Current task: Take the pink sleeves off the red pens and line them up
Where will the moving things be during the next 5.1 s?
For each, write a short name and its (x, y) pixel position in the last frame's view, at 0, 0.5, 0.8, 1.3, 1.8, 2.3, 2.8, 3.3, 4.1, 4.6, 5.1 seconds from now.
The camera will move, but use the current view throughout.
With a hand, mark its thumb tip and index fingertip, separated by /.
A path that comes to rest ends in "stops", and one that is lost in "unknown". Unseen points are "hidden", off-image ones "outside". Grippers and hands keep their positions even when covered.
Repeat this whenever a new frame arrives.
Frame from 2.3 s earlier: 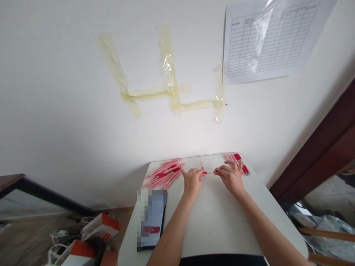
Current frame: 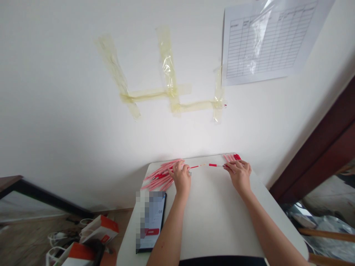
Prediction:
red pen with clear barrel: (220, 166) (220, 167) (217, 169) (213, 172) (213, 172) (217, 168) (217, 168) (217, 168) (215, 169) stops
thin red ink refill: (193, 168) (194, 168) (197, 169) (201, 171) (207, 172) hidden hidden hidden hidden hidden hidden
left hand: (186, 170)/(190, 170) (186, 171)/(191, 170) (189, 170)/(194, 171) (198, 171)/(200, 171) (199, 172)/(199, 172) (192, 172)/(192, 171) (191, 176)/(190, 177) (189, 176)/(191, 177) (194, 171)/(195, 170) stops
right hand: (226, 166)/(225, 166) (225, 166)/(224, 166) (222, 168)/(221, 167) (217, 172)/(216, 170) (217, 172)/(216, 170) (221, 169)/(220, 168) (222, 169)/(221, 168) (222, 169)/(221, 168) (220, 170)/(219, 168) (220, 170)/(218, 169) (218, 171)/(216, 170)

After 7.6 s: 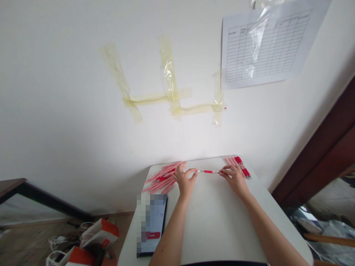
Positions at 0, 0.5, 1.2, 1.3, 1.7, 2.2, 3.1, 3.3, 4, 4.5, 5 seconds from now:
right hand: (221, 173)/(219, 172) (220, 173)/(219, 172) (220, 173)/(218, 172) (220, 174)/(218, 172) (219, 174)/(217, 173) (220, 173)/(220, 179) (218, 176)/(219, 181) (217, 177)/(218, 181) (217, 177)/(217, 175) (217, 176)/(218, 172) (217, 176)/(219, 176)

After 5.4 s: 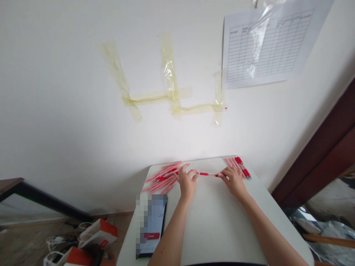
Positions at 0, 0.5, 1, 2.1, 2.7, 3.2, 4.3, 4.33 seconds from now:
red pen with clear barrel: (211, 174) (210, 175) (211, 174) (212, 174) (215, 173) (227, 177) (227, 180) (227, 180)
left hand: (197, 175)/(198, 173) (196, 174)/(197, 172) (195, 173)/(198, 173) (198, 175)/(200, 176) (203, 178)/(203, 176) (201, 177)/(201, 173) (204, 183)/(205, 177) (204, 183)/(205, 177)
right hand: (219, 174)/(219, 177) (219, 175)/(220, 180) (218, 174)/(219, 178) (220, 173)/(221, 174) (221, 170)/(222, 170) (235, 165)/(235, 168) (234, 166)/(236, 171) (234, 166)/(236, 171)

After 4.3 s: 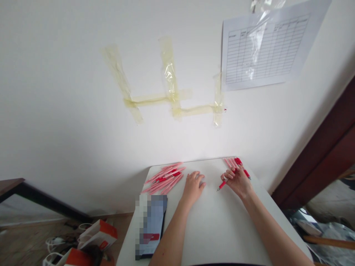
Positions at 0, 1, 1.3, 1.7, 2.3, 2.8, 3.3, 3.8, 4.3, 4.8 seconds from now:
red pen with clear barrel: (226, 181) (226, 174) (227, 171) (227, 173) (227, 173) (228, 169) stops
left hand: (204, 184)/(205, 178) (204, 184)/(205, 178) (204, 184)/(205, 178) (204, 184)/(205, 178) (204, 183)/(205, 177) (204, 183)/(205, 177) (204, 183)/(205, 177) (204, 184)/(205, 178) (182, 173)/(183, 170) (177, 174)/(177, 173)
right hand: (234, 167)/(235, 172) (228, 172)/(230, 163) (225, 171)/(229, 164) (223, 172)/(226, 173) (230, 174)/(227, 174) (230, 169)/(228, 170) (230, 168)/(230, 169) (216, 178)/(211, 173) stops

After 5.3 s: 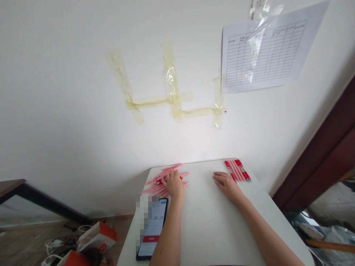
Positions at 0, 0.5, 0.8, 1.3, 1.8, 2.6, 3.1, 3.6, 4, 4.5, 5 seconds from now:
pink sleeved pen: hidden (178, 174) (188, 172) (207, 182) (207, 180) (209, 180) (223, 171) (217, 175) (212, 176) (209, 176) (210, 178)
left hand: (177, 176)/(179, 174) (178, 178)/(179, 173) (184, 176)/(189, 172) (205, 184)/(208, 181) (200, 181)/(201, 178) (204, 182)/(203, 176) (205, 183)/(203, 177) (207, 185)/(206, 178) (201, 180)/(202, 179) (199, 178)/(200, 176) (199, 178)/(201, 179)
right hand: (216, 181)/(212, 177) (216, 181)/(212, 177) (217, 179)/(213, 176) (213, 183)/(211, 180) (215, 180)/(214, 180) (213, 181)/(211, 180) (222, 172)/(222, 171) (217, 176)/(218, 174) (217, 176)/(218, 170) (217, 178)/(215, 175) (217, 178)/(215, 177)

